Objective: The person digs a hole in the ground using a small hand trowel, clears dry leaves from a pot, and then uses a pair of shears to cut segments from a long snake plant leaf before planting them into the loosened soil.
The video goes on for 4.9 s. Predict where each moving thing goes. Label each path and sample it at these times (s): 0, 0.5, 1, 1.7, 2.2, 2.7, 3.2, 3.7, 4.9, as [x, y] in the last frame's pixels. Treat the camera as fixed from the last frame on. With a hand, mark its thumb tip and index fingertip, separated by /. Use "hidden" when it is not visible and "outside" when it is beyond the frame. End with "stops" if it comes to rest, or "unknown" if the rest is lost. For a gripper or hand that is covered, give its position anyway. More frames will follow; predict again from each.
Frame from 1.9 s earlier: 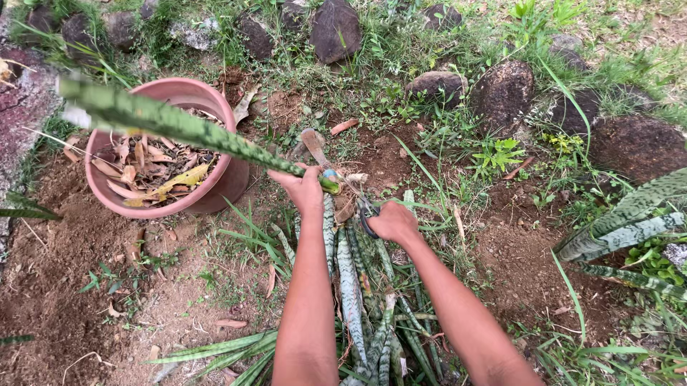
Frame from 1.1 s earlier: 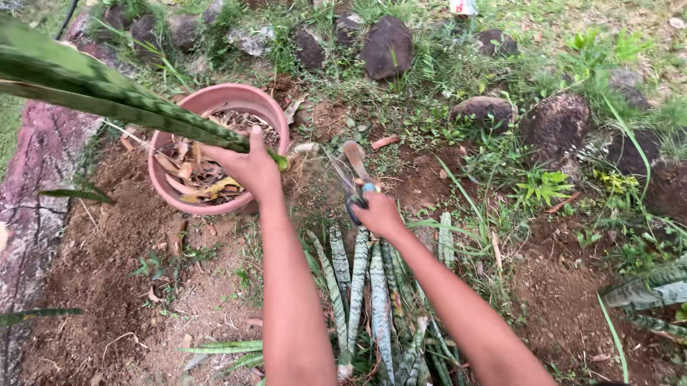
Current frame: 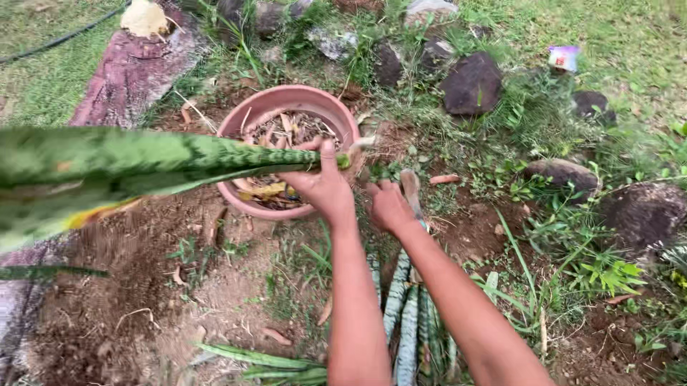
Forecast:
long green snake plant cutting: [172, 164] [253, 143] [317, 145] [309, 127] [320, 122] [291, 128] [294, 138] [287, 95] [217, 148]
wooden-handled digging blade with blue band: [418, 214] [422, 201] [430, 192] [416, 190] [407, 187] [430, 169] [427, 172] [417, 202] [350, 227]
left hand: [323, 146]/[280, 143] [352, 166]/[335, 160] [373, 163]/[361, 158] [373, 160]/[360, 157] [375, 161]/[359, 154] [366, 153]/[349, 154] [367, 164]/[353, 162] [347, 144]/[328, 134] [288, 177]/[258, 176]
right hand: [374, 212]/[373, 192] [413, 227]/[416, 223] [428, 222]/[435, 214] [423, 222]/[428, 209] [417, 227]/[422, 212] [426, 206]/[435, 194] [431, 209]/[431, 203] [433, 220]/[428, 215] [369, 246]/[354, 239]

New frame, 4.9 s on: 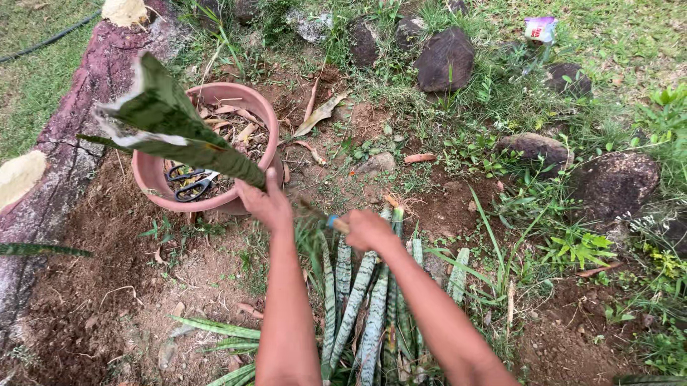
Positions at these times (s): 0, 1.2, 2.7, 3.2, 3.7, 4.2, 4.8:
long green snake plant cutting: [199, 139] outside outside outside outside stops
wooden-handled digging blade with blue band: [330, 220] [289, 97] [307, 13] [324, 72] [326, 103] [351, 74] [336, 95]
terracotta-colored pot of dry leaves: [205, 147] [225, 159] outside stops
left hand: [270, 168]/[239, 168] [133, 146]/[125, 157] [196, 68]/[174, 69] [235, 123]/[208, 119] [300, 133]/[287, 128] [281, 142]/[280, 147] [266, 159]/[261, 164]
right hand: [354, 237]/[340, 230] [299, 136]/[276, 116] [312, 28]/[325, 8] [337, 71]/[332, 66] [338, 98]/[335, 99] [377, 69]/[373, 67] [358, 94]/[350, 91]

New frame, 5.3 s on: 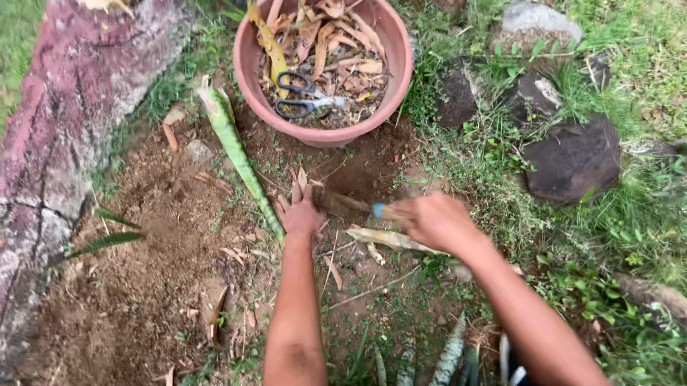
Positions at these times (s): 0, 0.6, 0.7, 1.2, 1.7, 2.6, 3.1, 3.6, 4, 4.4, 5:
wooden-handled digging blade with blue band: [376, 209] [383, 207] [395, 199] [373, 202] [354, 214] [393, 203] [366, 212] [373, 189] [411, 178] [360, 208] [376, 189]
right hand: [403, 223]/[386, 209] [405, 217]/[397, 206] [420, 216]/[412, 199] [387, 212]/[382, 205] [368, 240]/[369, 234] [420, 222]/[403, 205] [390, 230]/[377, 211] [393, 205]/[383, 197] [447, 182]/[437, 170] [376, 214]/[370, 212] [384, 196]/[379, 190]

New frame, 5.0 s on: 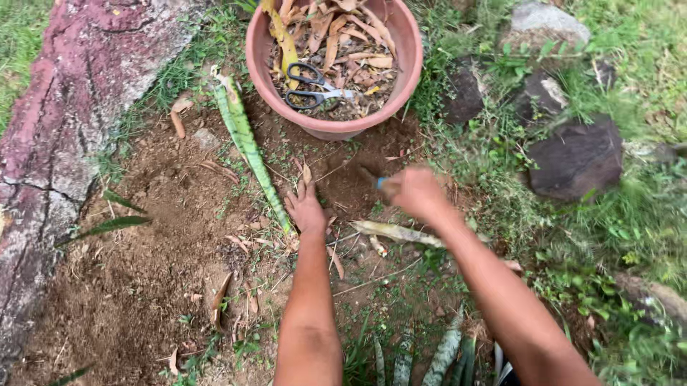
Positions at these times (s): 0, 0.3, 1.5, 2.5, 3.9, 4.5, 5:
wooden-handled digging blade with blue band: [380, 183] [402, 171] [378, 188] [352, 193] [367, 183] [419, 162] [394, 175]
left hand: [330, 213]/[309, 182] [330, 213]/[307, 183] [325, 214]/[298, 192] [326, 217]/[302, 192] [320, 223]/[308, 192] [327, 221]/[305, 192] [310, 222]/[310, 197]
right hand: [387, 190]/[383, 185] [420, 181]/[409, 176] [394, 199]/[387, 191] [383, 198]/[386, 196] [381, 194]/[391, 191] [447, 160]/[445, 152] [414, 174]/[419, 170]

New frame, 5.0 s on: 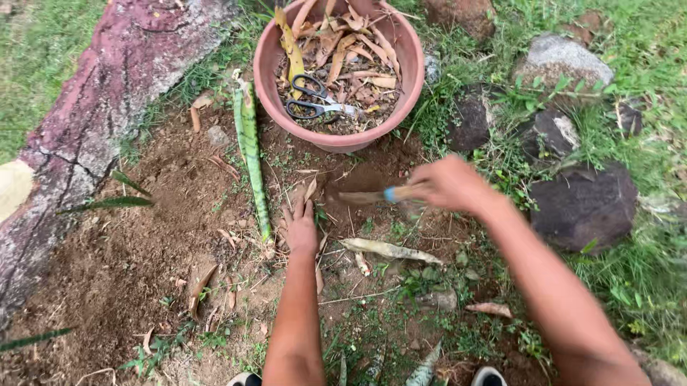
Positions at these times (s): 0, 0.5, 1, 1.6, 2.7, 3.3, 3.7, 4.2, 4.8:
wooden-handled digging blade with blue band: [388, 194] [372, 203] [378, 176] [390, 172] [399, 200] [398, 200] [391, 200] [390, 190] [395, 199]
left hand: [306, 225]/[311, 201] [314, 228]/[311, 201] [315, 221]/[314, 196] [317, 217]/[316, 192] [311, 215]/[314, 194] [315, 227]/[315, 200] [313, 226]/[315, 201] [315, 205]/[311, 187] [350, 190]/[346, 187]
right hand: [407, 196]/[414, 192] [393, 210]/[389, 202] [396, 184]/[400, 179] [400, 170]/[403, 165] [425, 212]/[428, 204] [423, 209]/[424, 199] [411, 205]/[413, 195] [410, 193]/[417, 185] [414, 215]/[415, 215]

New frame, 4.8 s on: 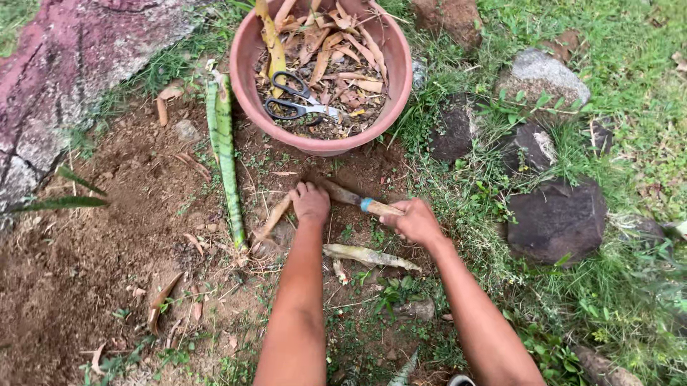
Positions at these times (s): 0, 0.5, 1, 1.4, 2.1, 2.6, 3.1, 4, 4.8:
wooden-handled digging blade with blue band: [365, 204] [334, 213] [359, 214] [323, 245] [352, 215] [397, 210] [353, 228] [359, 211] [371, 212]
left hand: [321, 193]/[317, 190] [254, 197]/[240, 192] [313, 227]/[304, 197] [299, 212]/[295, 200] [301, 233]/[289, 190] [312, 243]/[290, 193] [310, 238]/[290, 189] [301, 220]/[303, 207] [300, 227]/[296, 191]
right hand: [383, 221]/[385, 220] [359, 224]/[354, 223] [377, 230]/[372, 213] [329, 261]/[330, 245] [362, 236]/[363, 226] [420, 223]/[423, 219] [369, 242]/[370, 229] [368, 217]/[363, 206] [390, 218]/[393, 207]

